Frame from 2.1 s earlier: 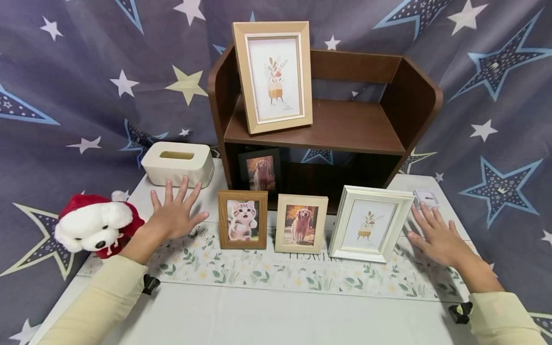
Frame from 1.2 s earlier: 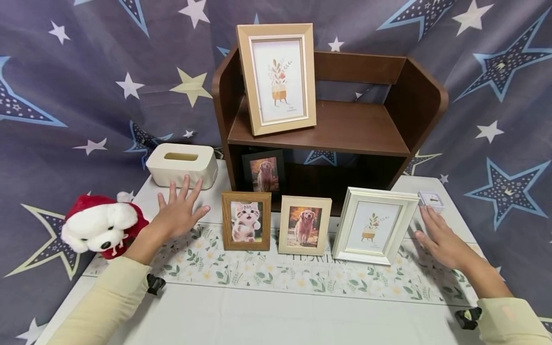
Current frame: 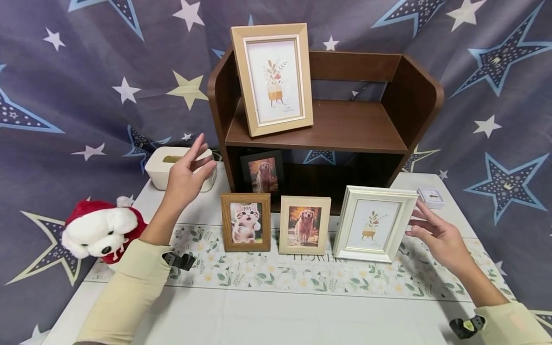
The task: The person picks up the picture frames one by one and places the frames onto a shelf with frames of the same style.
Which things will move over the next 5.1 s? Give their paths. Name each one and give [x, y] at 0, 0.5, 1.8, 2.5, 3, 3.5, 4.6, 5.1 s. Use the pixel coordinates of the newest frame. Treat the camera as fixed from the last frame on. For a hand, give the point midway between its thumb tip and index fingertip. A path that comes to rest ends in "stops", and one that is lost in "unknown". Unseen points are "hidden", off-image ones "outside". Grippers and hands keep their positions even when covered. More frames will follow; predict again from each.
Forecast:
white picture frame with plant print: [374, 225] [374, 225] [374, 224] [372, 224] [375, 219] [386, 214] [396, 196] [396, 187]
left hand: [205, 148] [215, 133] [218, 126] stops
right hand: [406, 213] [402, 218] [398, 217] [396, 215] [401, 212] [413, 207] [425, 190] [428, 180]

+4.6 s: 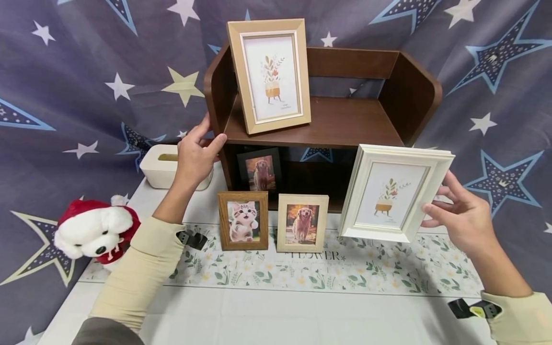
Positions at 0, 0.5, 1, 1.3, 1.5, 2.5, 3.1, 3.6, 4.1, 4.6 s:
white picture frame with plant print: [394, 194] [394, 184] [397, 171] [398, 162] [396, 157] [394, 110] [389, 88] [388, 80] [381, 81] [376, 76]
right hand: [422, 187] [426, 178] [432, 165] [433, 159] [432, 152] [431, 111] [425, 89] [420, 78] [409, 77] [403, 73]

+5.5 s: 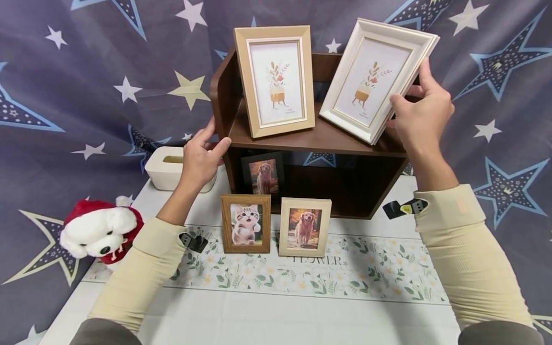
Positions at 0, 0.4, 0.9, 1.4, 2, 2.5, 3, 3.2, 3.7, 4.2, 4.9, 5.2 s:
right hand: [400, 77] [398, 75] [398, 75] [401, 81] [401, 100] [396, 118] [382, 136] [377, 144] [364, 161] [354, 175] [339, 196] [333, 203]

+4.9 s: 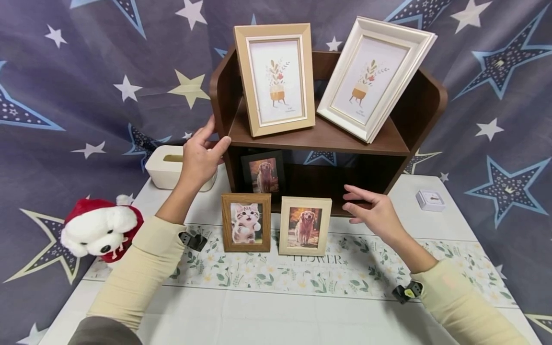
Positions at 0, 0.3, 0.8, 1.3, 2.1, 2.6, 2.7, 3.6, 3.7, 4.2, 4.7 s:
small beige frame with dog photo: [305, 226] [305, 226] [305, 226] [305, 225] [305, 226] [303, 226] [303, 225] [308, 208] [309, 206] [311, 201] [312, 197]
right hand: [339, 195] [333, 202] [326, 210] [322, 215] [321, 214] [320, 213] [319, 213] [326, 198] [327, 197] [330, 192] [330, 189]

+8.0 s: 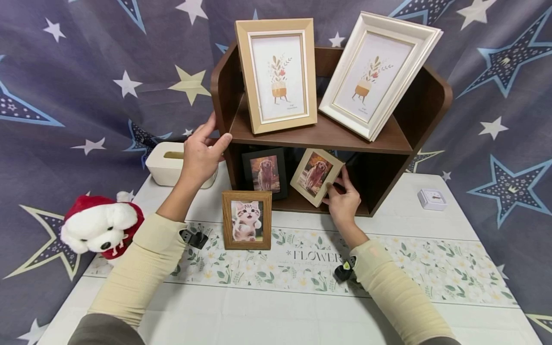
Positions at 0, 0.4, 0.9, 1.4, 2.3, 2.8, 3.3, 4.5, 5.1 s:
right hand: [330, 174] [330, 174] [329, 174] [327, 174] [331, 176] [326, 180] [317, 187] [285, 197] [274, 202]

